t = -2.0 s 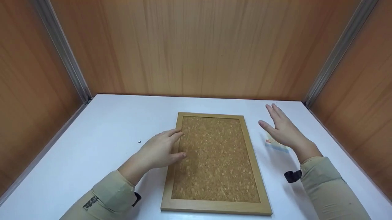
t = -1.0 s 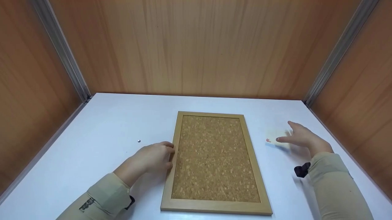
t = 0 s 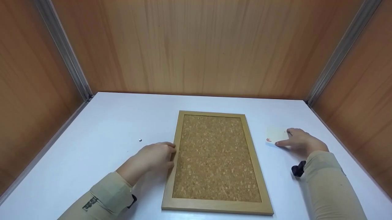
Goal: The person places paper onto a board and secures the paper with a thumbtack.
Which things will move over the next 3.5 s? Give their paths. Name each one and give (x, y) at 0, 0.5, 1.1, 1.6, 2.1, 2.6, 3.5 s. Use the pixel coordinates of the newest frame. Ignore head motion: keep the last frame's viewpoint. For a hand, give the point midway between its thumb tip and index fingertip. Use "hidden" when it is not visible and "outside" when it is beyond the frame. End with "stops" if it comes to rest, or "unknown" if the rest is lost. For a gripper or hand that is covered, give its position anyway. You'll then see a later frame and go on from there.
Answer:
cream note paper with blue stripe: (277, 136) (278, 137) (278, 136) (277, 134) (273, 130) (270, 121) (251, 116)
right hand: (279, 137) (278, 138) (277, 138) (279, 133) (278, 129) (276, 120) (258, 113)

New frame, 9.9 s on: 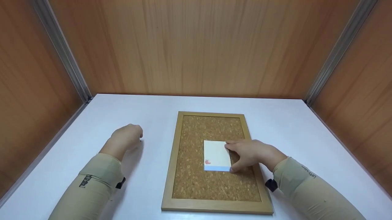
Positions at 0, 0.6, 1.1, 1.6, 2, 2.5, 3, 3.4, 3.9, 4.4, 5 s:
left hand: (135, 140) (133, 140) (134, 140) (135, 141) (134, 144) (138, 146) (140, 132) (134, 139) (137, 141) stops

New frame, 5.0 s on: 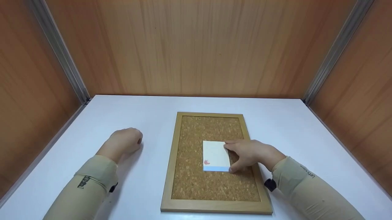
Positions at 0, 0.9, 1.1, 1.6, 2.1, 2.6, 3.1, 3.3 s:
small metal thumbtack: hidden hidden hidden hidden (153, 130) (167, 121) (175, 122) (176, 122)
left hand: (134, 145) (135, 143) (135, 143) (136, 143) (149, 132) (162, 123) (170, 125) (170, 124)

